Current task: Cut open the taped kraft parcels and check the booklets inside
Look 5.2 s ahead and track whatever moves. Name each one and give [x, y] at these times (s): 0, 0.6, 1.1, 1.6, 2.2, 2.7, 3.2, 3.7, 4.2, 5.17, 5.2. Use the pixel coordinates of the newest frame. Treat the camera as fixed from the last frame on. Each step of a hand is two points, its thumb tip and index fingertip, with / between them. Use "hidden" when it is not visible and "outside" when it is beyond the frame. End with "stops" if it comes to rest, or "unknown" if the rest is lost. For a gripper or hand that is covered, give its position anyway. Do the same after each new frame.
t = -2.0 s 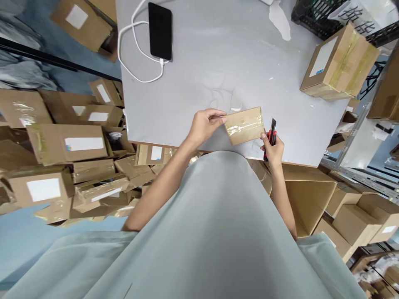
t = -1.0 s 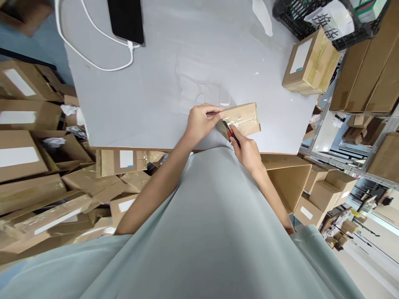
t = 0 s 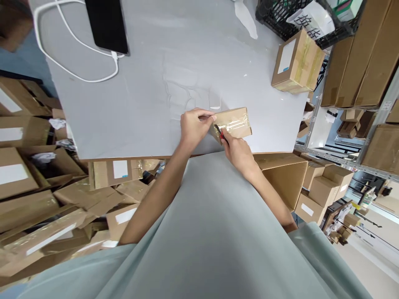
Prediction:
small taped kraft box: [231, 125] [231, 126] [236, 123] [233, 123] [232, 124] [233, 125] [236, 126] [220, 129] [232, 130] [230, 133] [230, 133]
red and black utility knife: [221, 135] [224, 148] [257, 139] [252, 131] [252, 131] [254, 141] [259, 143] [241, 136] [258, 136] [225, 138] [225, 138]
left hand: [214, 117]/[216, 115] [213, 117]/[214, 115] [246, 138]/[247, 123] [245, 136]/[248, 123] [246, 136]/[249, 125] [245, 139]/[250, 126] [242, 140]/[247, 122] [219, 147]/[215, 111] [216, 145]/[205, 113] [221, 144]/[214, 123] [221, 144]/[214, 122]
right hand: [225, 140]/[222, 129] [230, 155]/[225, 143] [257, 143]/[255, 132] [252, 134]/[251, 124] [253, 139]/[254, 128] [255, 147]/[255, 139] [259, 146]/[258, 138] [237, 130]/[239, 134] [254, 135]/[252, 137] [226, 142]/[230, 139] [226, 142]/[229, 138]

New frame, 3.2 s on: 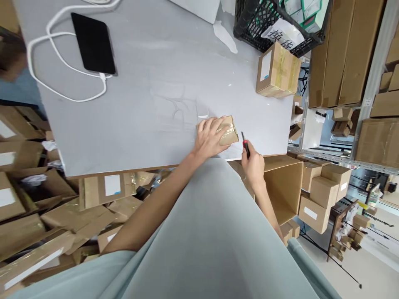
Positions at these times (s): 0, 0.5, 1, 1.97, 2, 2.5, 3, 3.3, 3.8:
small taped kraft box: [221, 132] [206, 136] [219, 136] [217, 139] [217, 139] [217, 139] [221, 139] [223, 140] [228, 141]
red and black utility knife: [246, 146] [230, 141] [246, 140] [211, 144] [211, 144] [208, 145] [217, 144] [220, 144] [227, 145]
left hand: [228, 145]/[232, 127] [205, 154]/[197, 119] [205, 152]/[191, 122] [208, 151]/[201, 131] [208, 151]/[201, 131] [207, 152]/[201, 131] [211, 151]/[205, 131] [214, 151]/[208, 131] [217, 152]/[212, 132]
right hand: [245, 149]/[244, 142] [225, 136]/[227, 140] [241, 139]/[240, 141] [212, 148]/[217, 145] [212, 148]/[217, 145] [213, 146]/[213, 144] [221, 148]/[222, 145] [225, 147]/[225, 144] [236, 144]/[231, 145]

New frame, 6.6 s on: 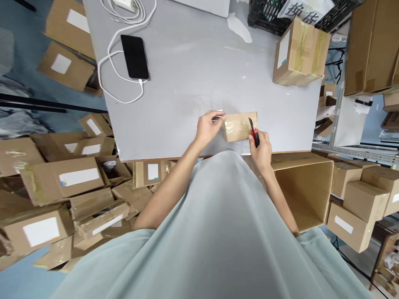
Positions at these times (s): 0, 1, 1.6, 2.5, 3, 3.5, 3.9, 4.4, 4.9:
small taped kraft box: [240, 127] [241, 126] [240, 128] [241, 127] [241, 127] [241, 130] [241, 129] [222, 131] [221, 130]
red and black utility knife: [255, 135] [229, 133] [228, 138] [228, 138] [226, 137] [240, 155] [267, 143] [243, 140] [245, 134]
left hand: [224, 118]/[227, 114] [225, 118]/[226, 116] [223, 119]/[226, 118] [223, 118]/[226, 117] [223, 118]/[227, 118] [223, 119]/[227, 120] [236, 125]/[235, 114] [228, 144]/[228, 123] [234, 124]/[234, 117]
right hand: [251, 137]/[251, 130] [232, 140]/[233, 129] [232, 143]/[231, 140] [232, 146]/[232, 138] [232, 145]/[229, 140] [244, 159]/[242, 158] [263, 139]/[260, 145] [238, 134]/[239, 141] [242, 135]/[241, 132]

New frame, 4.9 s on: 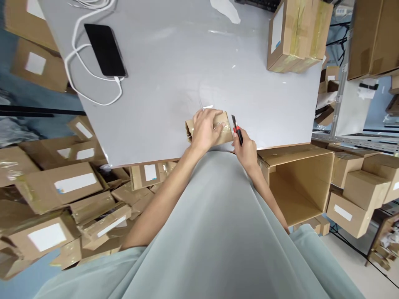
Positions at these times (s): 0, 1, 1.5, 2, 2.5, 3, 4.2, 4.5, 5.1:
small taped kraft box: [211, 130] [211, 131] [211, 131] [209, 131] [211, 131] [212, 132] [189, 133] [211, 124] [215, 125]
red and black utility knife: [238, 132] [218, 141] [221, 143] [221, 139] [219, 136] [237, 153] [242, 132] stops
left hand: [225, 122]/[224, 114] [226, 124]/[227, 115] [225, 126]/[228, 116] [226, 124]/[227, 116] [225, 125]/[228, 117] [225, 127]/[227, 116] [165, 153]/[154, 120] [192, 143]/[187, 120] [204, 137]/[190, 112]
right hand: [234, 134]/[233, 130] [234, 142]/[236, 142] [232, 144]/[236, 142] [230, 139]/[234, 137] [233, 140]/[235, 137] [244, 152]/[244, 153] [217, 127]/[211, 132] unknown

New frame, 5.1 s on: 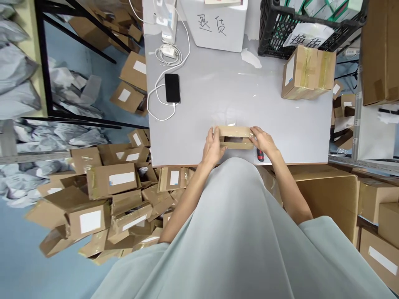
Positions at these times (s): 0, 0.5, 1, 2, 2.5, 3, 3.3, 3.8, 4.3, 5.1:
small taped kraft box: [236, 138] [233, 137] [234, 136] [233, 136] [235, 136] [236, 136] [236, 136] [236, 137] [239, 146] [252, 136]
peach booklet: hidden [235, 138] [235, 138] [235, 138] [243, 136] [243, 136] [242, 135] [241, 136] [235, 132] [210, 132]
translucent white wrapping sheet: hidden [235, 137] [235, 137] [235, 137] [243, 135] [243, 135] [242, 134] [244, 137] [242, 137] [221, 134]
left hand: [226, 147]/[218, 127] [221, 155]/[217, 136] [220, 140]/[214, 121] [206, 142]/[202, 128] [247, 139]/[244, 134] [249, 141]/[247, 139] [248, 141]/[247, 142] [240, 139]/[237, 140] [216, 137]/[222, 135] [189, 135]/[193, 125]
right hand: [251, 137]/[249, 128] [251, 121]/[251, 119] [248, 138]/[254, 123] [254, 144]/[256, 135] [254, 146]/[255, 136] [256, 145]/[255, 136] [256, 144]/[255, 136] [257, 145]/[257, 137] [255, 142]/[259, 134] [227, 135]/[235, 130]

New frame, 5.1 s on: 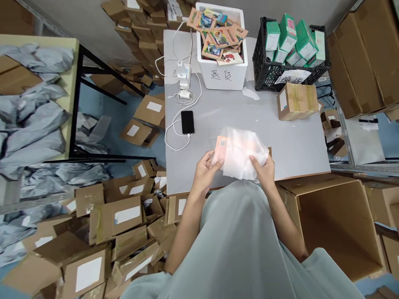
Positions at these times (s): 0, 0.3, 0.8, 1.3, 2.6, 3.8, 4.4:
small taped kraft box: [269, 153] [269, 153] [269, 153] [269, 153] [269, 153] [250, 156] [243, 150]
peach booklet: [234, 154] [232, 164] [241, 164] [263, 144] [287, 141] [284, 148] [276, 152]
translucent white wrapping sheet: [244, 154] [254, 160] [254, 150] [239, 155] [257, 164] [256, 151] [248, 149]
left hand: [223, 159]/[220, 151] [224, 163]/[222, 156] [230, 161]/[226, 156] [234, 157]/[228, 150] [253, 148]/[252, 147] [259, 151]/[253, 156] [241, 156]/[245, 149]
right hand: [252, 155]/[254, 151] [278, 144]/[275, 147] [256, 172]/[245, 154] [272, 153]/[267, 156] [292, 147]/[281, 147] [294, 154]/[287, 151] [285, 160]/[279, 159]

